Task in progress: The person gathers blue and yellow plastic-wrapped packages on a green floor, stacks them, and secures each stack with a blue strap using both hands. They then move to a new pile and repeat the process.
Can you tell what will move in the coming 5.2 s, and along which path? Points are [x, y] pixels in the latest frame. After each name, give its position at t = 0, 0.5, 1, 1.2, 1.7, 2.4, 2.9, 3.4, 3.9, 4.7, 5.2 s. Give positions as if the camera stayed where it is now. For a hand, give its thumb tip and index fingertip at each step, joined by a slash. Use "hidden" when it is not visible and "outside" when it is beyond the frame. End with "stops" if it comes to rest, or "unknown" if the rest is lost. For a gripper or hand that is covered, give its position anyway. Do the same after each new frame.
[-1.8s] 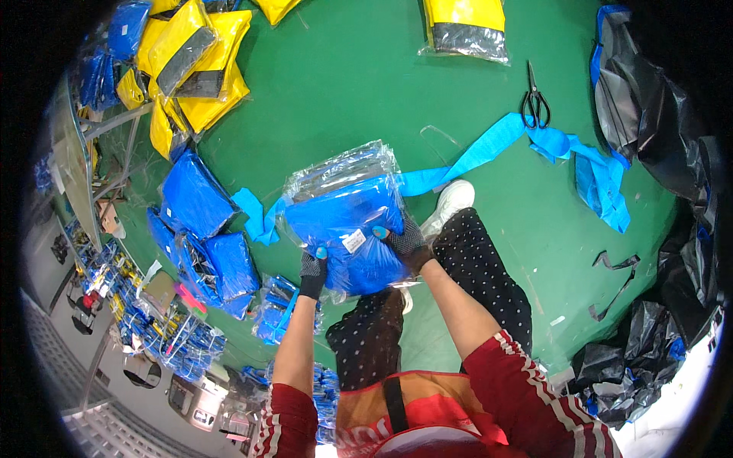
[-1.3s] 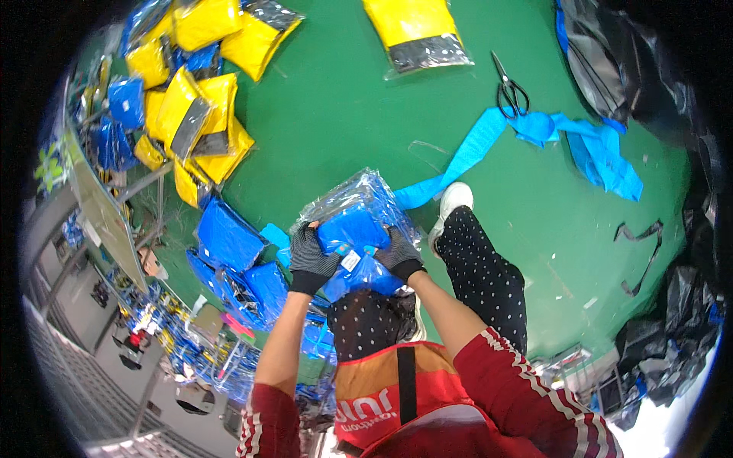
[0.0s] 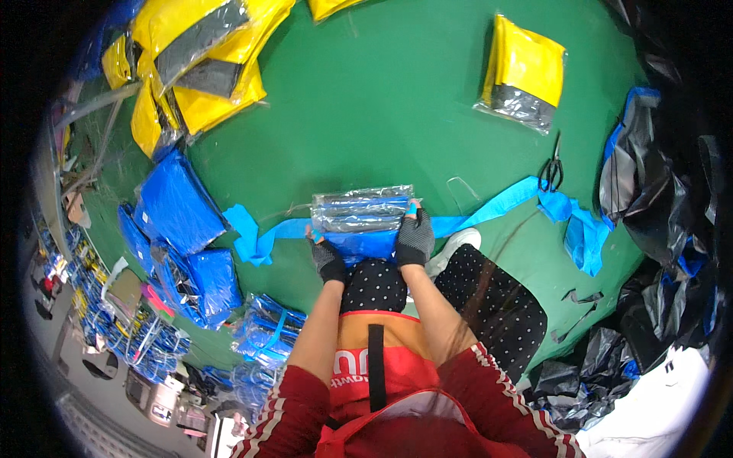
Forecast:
long light-blue strap: [498, 206] [498, 206] [498, 230] [488, 246] [437, 275] [434, 271] [381, 342] [392, 302] [378, 266] [469, 332] [495, 332]
left hand: [321, 238]/[311, 233] [319, 231]/[317, 226] [275, 251]/[281, 242] [282, 301]/[292, 293] [379, 299]/[371, 281] [385, 363]/[389, 345] [359, 334]/[347, 331] [358, 316]/[351, 303] [353, 335]/[356, 323] [372, 276]/[362, 270] [384, 278]/[379, 276]
right hand: [410, 211]/[417, 205] [429, 204]/[429, 201] [481, 245]/[472, 233] [458, 276]/[466, 255] [411, 314]/[398, 289] [447, 233]/[439, 214] [538, 354]/[530, 352] [462, 279]/[450, 262] [429, 316]/[429, 299] [423, 148]/[425, 138] [428, 151]/[439, 150]

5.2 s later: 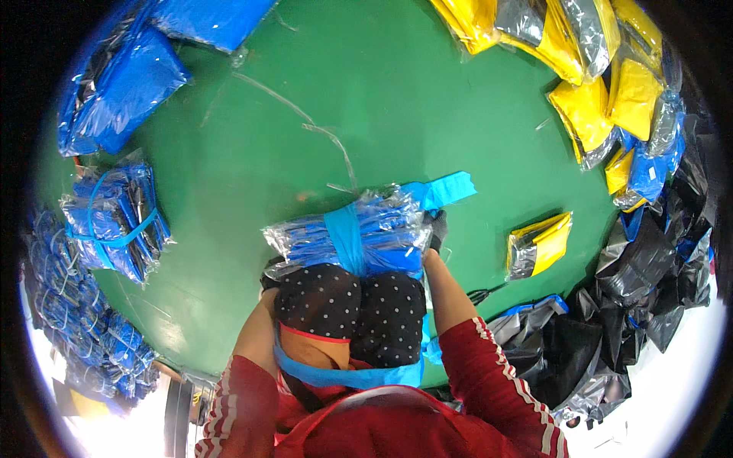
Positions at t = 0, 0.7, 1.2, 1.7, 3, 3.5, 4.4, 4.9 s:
stack of blue plastic-wrapped packages: [353, 235] [350, 248] [354, 273] [338, 245] [339, 231] stops
long light-blue strap: [344, 376] [315, 378] [366, 237] [356, 232] [338, 331] [339, 338] [339, 278] [400, 308]
left hand: [295, 268]/[287, 259] [290, 259]/[286, 249] [283, 224]/[285, 211] [244, 234]/[245, 226] [257, 295]/[260, 294] [257, 316]/[248, 303] [319, 231]/[311, 226] [348, 365]/[354, 343]
right hand: [428, 206]/[432, 211] [419, 207]/[410, 202] [461, 244]/[442, 228] [401, 279]/[416, 250] [415, 271]/[417, 263] [393, 298]/[394, 292] [354, 220]/[347, 205] [361, 206]/[358, 196]

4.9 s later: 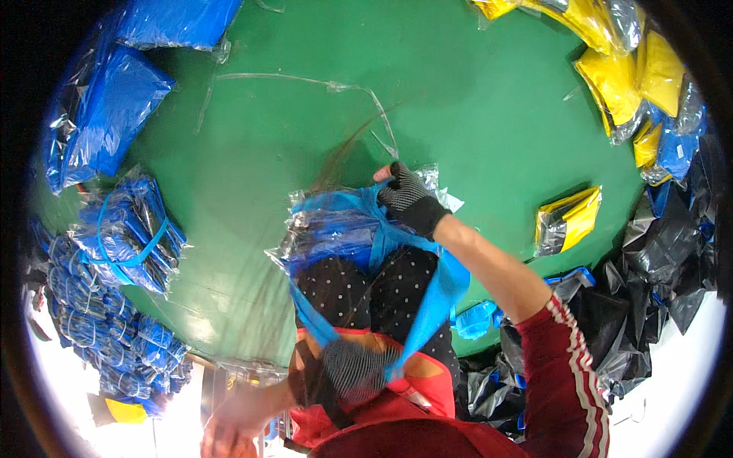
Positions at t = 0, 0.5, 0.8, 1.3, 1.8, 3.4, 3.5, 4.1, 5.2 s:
long light-blue strap: [429, 303] [346, 380] [350, 363] [355, 358] [379, 339] [391, 353] [390, 353] [326, 373] [351, 319]
left hand: [379, 364]/[384, 341] [283, 307]/[275, 297] [307, 253]/[290, 226] [311, 245]/[307, 220] [327, 251]/[329, 241] [278, 307]/[297, 303] [273, 313]/[292, 306] [263, 365]/[272, 349] [307, 243]/[320, 244]
right hand: [381, 194]/[378, 183] [371, 285]/[379, 267] [385, 300]/[386, 291] [291, 324]/[281, 306] [283, 257]/[284, 245] [288, 264]/[290, 260] [289, 266]/[291, 261] [297, 280]/[302, 270] [320, 300]/[317, 299]

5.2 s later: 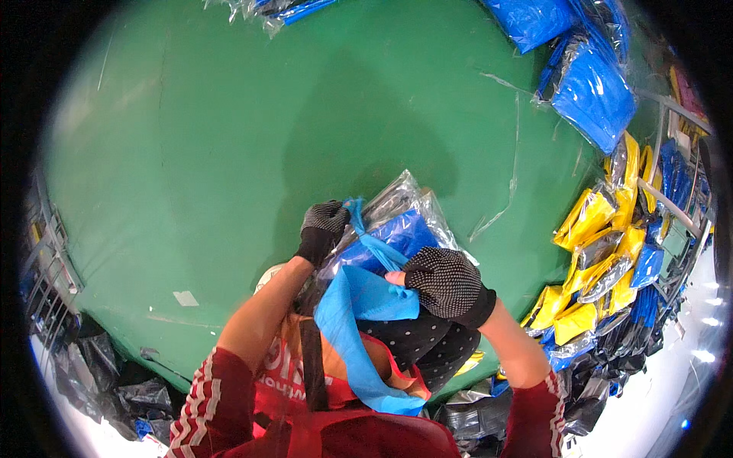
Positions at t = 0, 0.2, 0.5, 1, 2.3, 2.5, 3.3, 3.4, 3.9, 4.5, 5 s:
long light-blue strap: [344, 321] [340, 336] [349, 362] [353, 343] [366, 316] [380, 311] [310, 335] [308, 332] [331, 327] [338, 325] [357, 324]
left hand: [349, 206]/[344, 218] [332, 191]/[341, 200] [342, 217]/[339, 214] [326, 227]/[329, 222] [290, 214]/[314, 200] [355, 241]/[362, 230] [364, 237]/[371, 224] [361, 234]/[367, 222] [356, 232]/[361, 221] [365, 234]/[371, 222] [359, 220]/[358, 209]
right hand: [402, 283]/[390, 278] [365, 281]/[350, 266] [345, 278]/[351, 281] [360, 217]/[364, 208] [366, 246]/[376, 244] [369, 256]/[371, 249] [376, 257]/[371, 250] [375, 247]/[372, 240] [376, 227]/[369, 208] [381, 237]/[375, 229] [376, 252]/[374, 241]

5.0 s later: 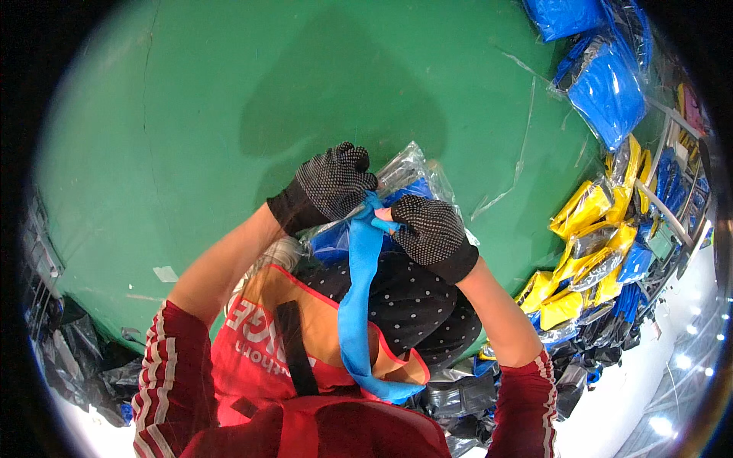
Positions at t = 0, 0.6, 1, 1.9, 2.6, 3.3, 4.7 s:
stack of blue plastic-wrapped packages: [401, 192] [401, 192] [401, 192] [401, 192] [450, 311] [431, 288] [419, 244]
long light-blue strap: [355, 303] [357, 301] [359, 295] [359, 333] [382, 316] [382, 316] [287, 280]
black scissors: hidden hidden hidden hidden [394, 369] [394, 369] [378, 346]
left hand: [364, 190]/[363, 178] [341, 181]/[350, 187] [346, 174]/[352, 171] [353, 198]/[363, 166] [419, 282]/[449, 265] [398, 267]/[401, 259] [281, 225]/[299, 217]
right hand: [385, 226]/[382, 213] [393, 242]/[374, 232] [399, 240]/[381, 230] [384, 289]/[391, 251] [431, 295]/[471, 295] [420, 288]/[433, 286] [360, 345]/[361, 334]

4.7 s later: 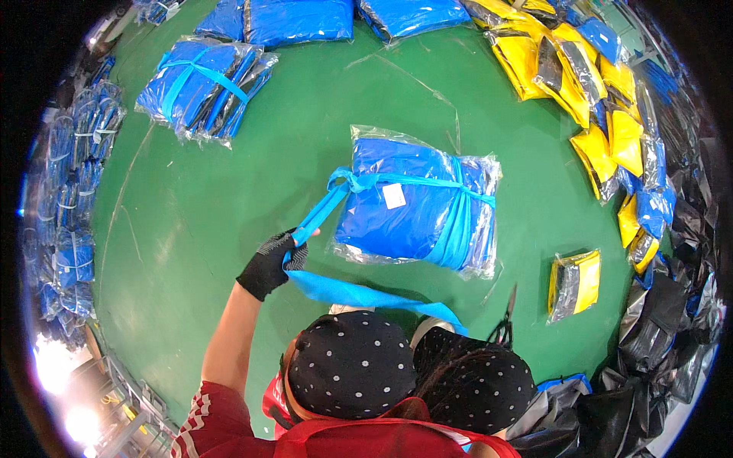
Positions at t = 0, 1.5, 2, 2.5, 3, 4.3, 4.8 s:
long light-blue strap: [344, 292] [412, 304] [412, 304] [412, 304] [418, 373] [641, 391] [677, 271]
black scissors: [504, 323] [529, 203] [570, 245] [563, 281] [512, 421] hidden [627, 418]
left hand: [297, 235]/[314, 233] [437, 206]/[446, 185] [527, 234]/[542, 233] [524, 270]/[535, 262] [471, 377]/[469, 365] [557, 267]/[556, 266] [627, 243]/[631, 245]
right hand: [501, 348]/[498, 340] [482, 198]/[497, 195] [550, 235]/[566, 228] [552, 286]/[558, 284] [482, 405]/[480, 411] unknown

